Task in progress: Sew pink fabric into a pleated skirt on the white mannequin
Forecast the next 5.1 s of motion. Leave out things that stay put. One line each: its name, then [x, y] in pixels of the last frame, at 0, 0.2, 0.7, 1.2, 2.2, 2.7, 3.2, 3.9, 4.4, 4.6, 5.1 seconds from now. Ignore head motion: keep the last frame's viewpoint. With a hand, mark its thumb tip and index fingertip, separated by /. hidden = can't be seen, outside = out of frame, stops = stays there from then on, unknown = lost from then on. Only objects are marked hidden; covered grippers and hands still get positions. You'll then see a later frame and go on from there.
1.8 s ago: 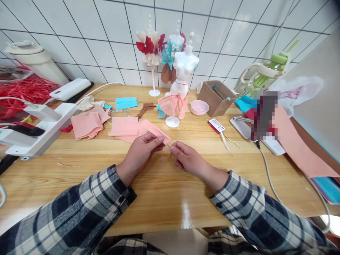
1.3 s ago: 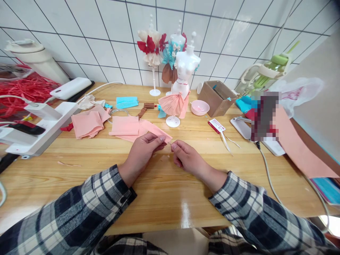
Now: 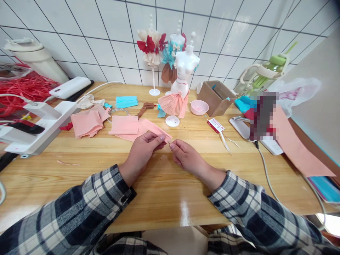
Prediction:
small metal tweezers: [170, 145] [170, 145] [170, 145] [170, 146] [170, 147] [171, 144] [184, 141] stops
right hand: [168, 143]/[172, 151] [169, 144]/[172, 152] [170, 144]/[173, 153] [170, 145]/[173, 154] [169, 147]/[174, 154] [171, 142]/[173, 151] [172, 142]/[172, 144] [172, 144]/[173, 145] stops

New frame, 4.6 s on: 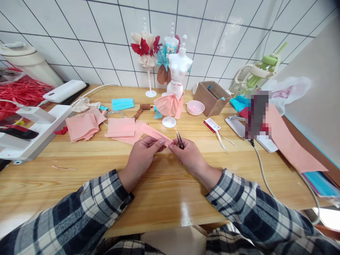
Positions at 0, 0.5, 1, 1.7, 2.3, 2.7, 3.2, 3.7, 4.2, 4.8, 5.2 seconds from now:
folded pink fabric strip: [157, 135] [150, 131] [150, 131] [153, 132] [155, 133] [155, 133] [156, 133] [156, 133] [153, 132] [155, 133] [156, 133]
small metal tweezers: [180, 141] [180, 142] [177, 144] [168, 144] stops
left hand: [165, 141]/[164, 144] [159, 135]/[157, 137] [159, 137]/[158, 139] [162, 138]/[161, 140] [163, 138]/[161, 140] [164, 139]/[162, 140] [164, 139]/[162, 140] [164, 139]/[162, 140] [161, 136]/[161, 138] [163, 139]/[161, 141] [164, 140]/[162, 142]
right hand: [168, 145]/[171, 148] [169, 146]/[172, 146] [170, 147]/[170, 144] [168, 146]/[170, 155] stops

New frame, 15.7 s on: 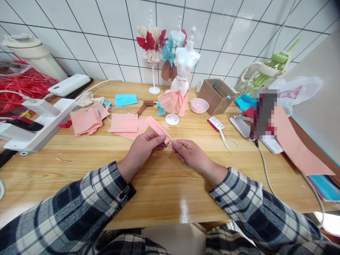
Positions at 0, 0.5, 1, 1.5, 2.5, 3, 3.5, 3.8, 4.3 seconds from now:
small metal tweezers: [172, 142] [172, 143] [172, 144] [172, 144] [171, 142] [172, 141] [181, 136] [181, 139] [180, 139]
left hand: [167, 137]/[165, 140] [167, 138]/[167, 140] [167, 138]/[167, 141] [167, 139]/[167, 141] [165, 137]/[165, 139] [166, 137]/[165, 139] [171, 141]/[169, 143] [173, 142]/[170, 145] [173, 142]/[172, 144]
right hand: [171, 141]/[175, 153] [171, 141]/[176, 154] [170, 142]/[176, 154] [170, 142]/[177, 154] [171, 142]/[175, 154] [171, 140]/[175, 153] [175, 140]/[174, 144] [173, 144]/[175, 151] [173, 144]/[174, 149]

